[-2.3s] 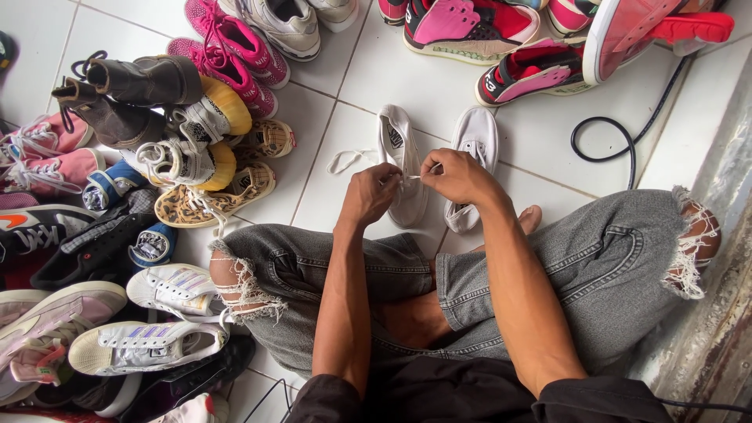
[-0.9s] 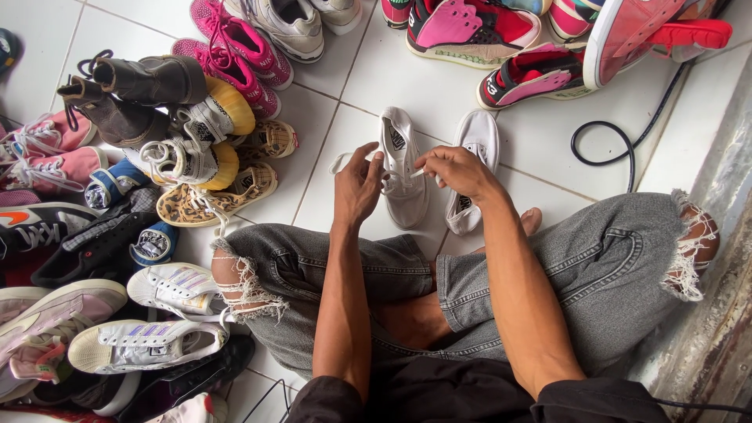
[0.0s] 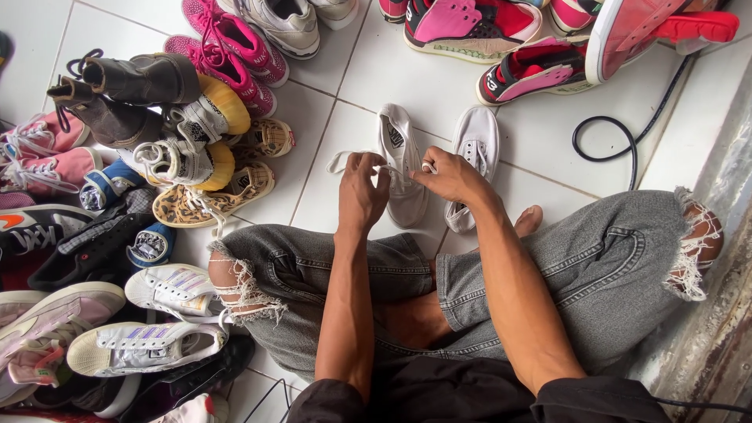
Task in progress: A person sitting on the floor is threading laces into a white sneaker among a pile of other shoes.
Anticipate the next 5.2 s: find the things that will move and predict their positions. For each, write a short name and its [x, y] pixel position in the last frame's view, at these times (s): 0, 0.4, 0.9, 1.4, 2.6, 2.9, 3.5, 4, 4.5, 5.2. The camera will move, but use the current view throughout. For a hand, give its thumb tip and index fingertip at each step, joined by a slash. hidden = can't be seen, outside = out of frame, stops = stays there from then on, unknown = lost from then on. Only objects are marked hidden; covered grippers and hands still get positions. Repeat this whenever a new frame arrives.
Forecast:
left hand: [384, 173]/[385, 165] [386, 175]/[383, 164] [386, 179]/[391, 166] [384, 185]/[382, 182] [393, 185]/[391, 182] [389, 183]/[388, 187] [387, 181]/[388, 187] [399, 187]/[393, 180] [393, 182]/[392, 188] [386, 187]/[386, 176]
right hand: [412, 180]/[432, 177] [414, 184]/[424, 187] [420, 152]/[421, 160] [411, 178]/[417, 175] [414, 188]/[412, 169] [411, 176]/[412, 174] [408, 178]/[412, 174] [412, 172]/[416, 176] [411, 176]/[415, 176] [415, 172]/[422, 169]

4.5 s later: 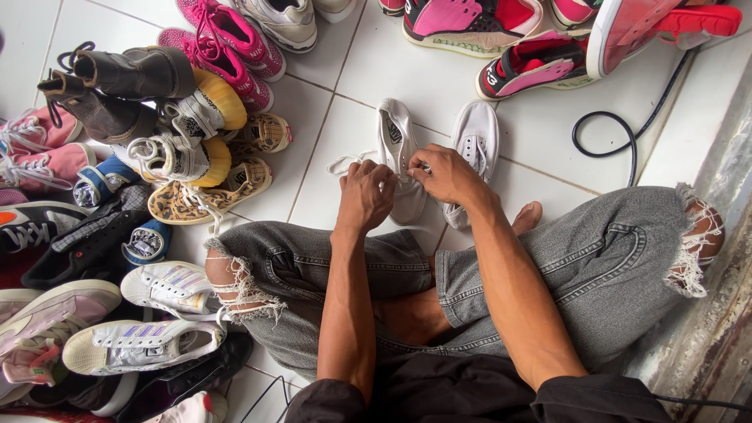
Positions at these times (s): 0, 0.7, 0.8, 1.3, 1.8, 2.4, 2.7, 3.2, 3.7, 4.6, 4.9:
white shoelace: [402, 177] [399, 179] [398, 178] [398, 177] [398, 176] [402, 180] [417, 179] [431, 173] [403, 142] [392, 169] [397, 175]
left hand: [393, 178]/[391, 184] [385, 183]/[385, 172] [384, 183]/[384, 171] [381, 179]/[387, 178] [377, 178]/[388, 177] [384, 182]/[391, 177] [409, 189]/[409, 176] [421, 179]/[419, 174] [396, 153]/[399, 162] [373, 151]/[384, 158] [398, 160]/[406, 169]
right hand: [411, 172]/[414, 172] [414, 168]/[422, 165] [412, 174]/[415, 170] [413, 175]/[416, 175] [417, 172]/[422, 173] [424, 179]/[431, 181] [428, 178]/[433, 187] [424, 160]/[417, 166] [426, 145]/[423, 140] [419, 168]/[411, 156] [400, 176]/[397, 162]

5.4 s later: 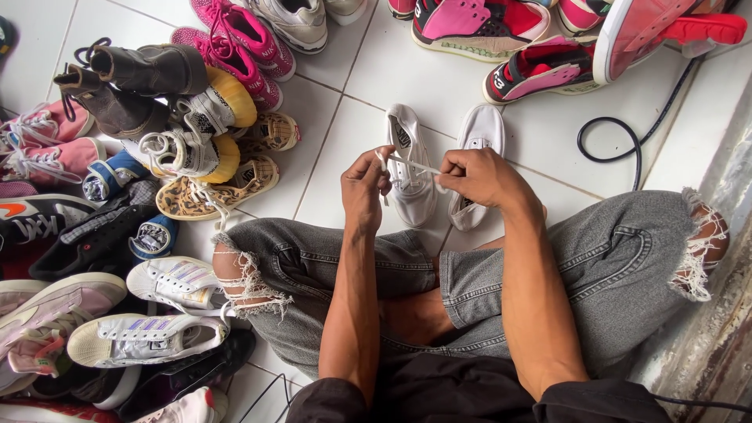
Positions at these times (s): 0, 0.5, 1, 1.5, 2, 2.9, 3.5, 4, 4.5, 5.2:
white shoelace: [411, 165] [411, 172] [408, 162] [406, 167] [405, 169] [402, 180] [393, 175] [395, 173] [404, 177] [401, 174]
left hand: [384, 152]/[392, 149] [433, 169]/[435, 170] [406, 158]/[407, 154] [402, 162]/[400, 157] [406, 163]/[400, 159] [394, 176]/[394, 173] [367, 151]/[370, 151] [372, 151]/[376, 147] [394, 180]/[392, 177] [387, 173]/[385, 178]
right hand: [438, 183]/[450, 182] [410, 165]/[409, 155] [419, 163]/[417, 156] [415, 171]/[414, 170] [416, 176]/[412, 175] [408, 175]/[406, 171] [421, 178]/[420, 175] [431, 162]/[425, 153] [426, 167]/[419, 139] [421, 170]/[416, 156]

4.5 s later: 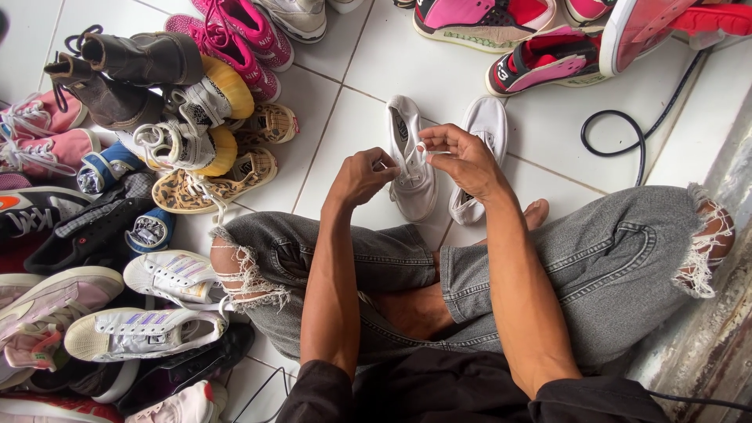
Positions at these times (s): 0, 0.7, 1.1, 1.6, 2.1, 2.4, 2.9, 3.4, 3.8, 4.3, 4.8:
white shoelace: [405, 172] [403, 168] [400, 166] [408, 165] [398, 167] [401, 173] [385, 163] [382, 169] [382, 164] [374, 167] [388, 170]
left hand: [395, 174]/[393, 171] [388, 167]/[386, 172] [381, 161]/[383, 164] [392, 173]/[394, 169] [380, 160]/[383, 157] [391, 152]/[389, 167] [374, 154]/[377, 155] [377, 149]/[384, 154] [364, 150]/[370, 153] [399, 187]/[392, 189] [418, 220]/[429, 215]
right hand: [428, 161]/[421, 132] [423, 164]/[418, 149] [429, 159]/[419, 135] [433, 157]/[418, 134] [422, 159]/[413, 148] [420, 179]/[414, 163] [410, 143]/[413, 144] [399, 157]/[412, 160] [407, 159]/[415, 164] [408, 157]/[407, 148] [415, 190]/[409, 185]

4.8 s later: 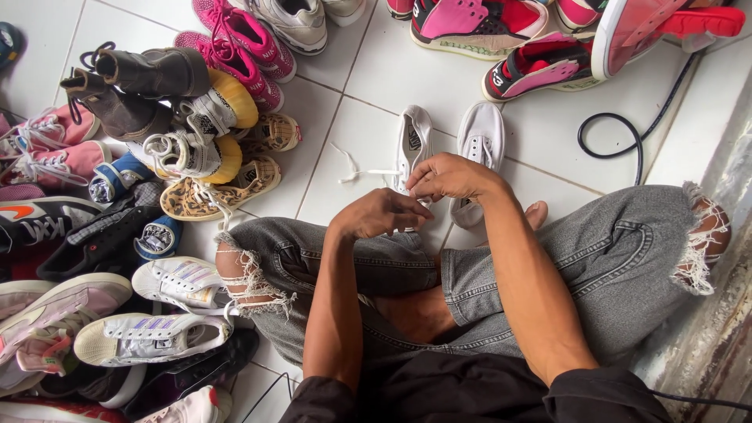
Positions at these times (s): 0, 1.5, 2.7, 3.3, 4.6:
white shoelace: [388, 174] [414, 181] [401, 173] [425, 133] [416, 163]
left hand: [417, 221]/[428, 217] [414, 185]/[419, 171] [385, 171]/[386, 180] [373, 150]/[379, 141] [402, 162]/[404, 179]
right hand: [414, 193]/[409, 188] [428, 183]/[432, 193] [427, 180]/[423, 191] [514, 104]/[508, 124] [436, 148]/[437, 166]

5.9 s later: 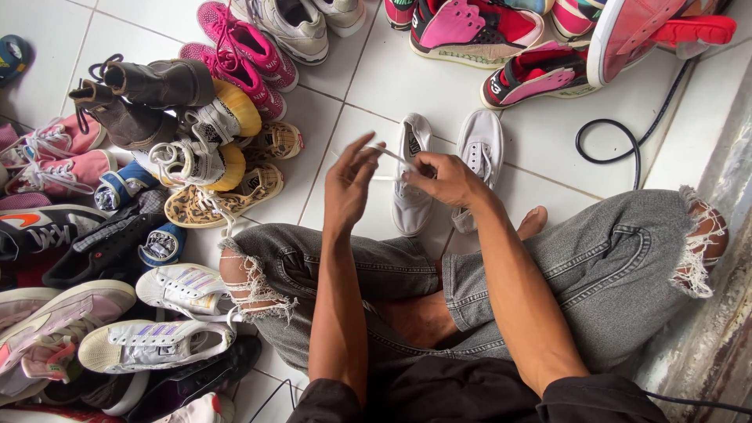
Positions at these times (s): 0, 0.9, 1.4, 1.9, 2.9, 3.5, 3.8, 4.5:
white shoelace: [395, 159] [419, 163] [426, 157] [431, 159] [406, 170] [411, 176] [398, 176] [404, 182]
left hand: [375, 162]/[373, 132] [408, 173]/[421, 169] [411, 179]/[412, 181] [390, 192]/[389, 201] [399, 174]/[401, 180] [408, 176]/[413, 163] [372, 178]/[370, 175] [394, 181]/[394, 171]
right hand: [405, 176]/[415, 180] [423, 162]/[428, 169] [440, 135]/[447, 133] [469, 114]/[465, 120] [411, 172]/[399, 153] [422, 180]/[418, 181] [429, 176]/[426, 178] [429, 180]/[427, 184]

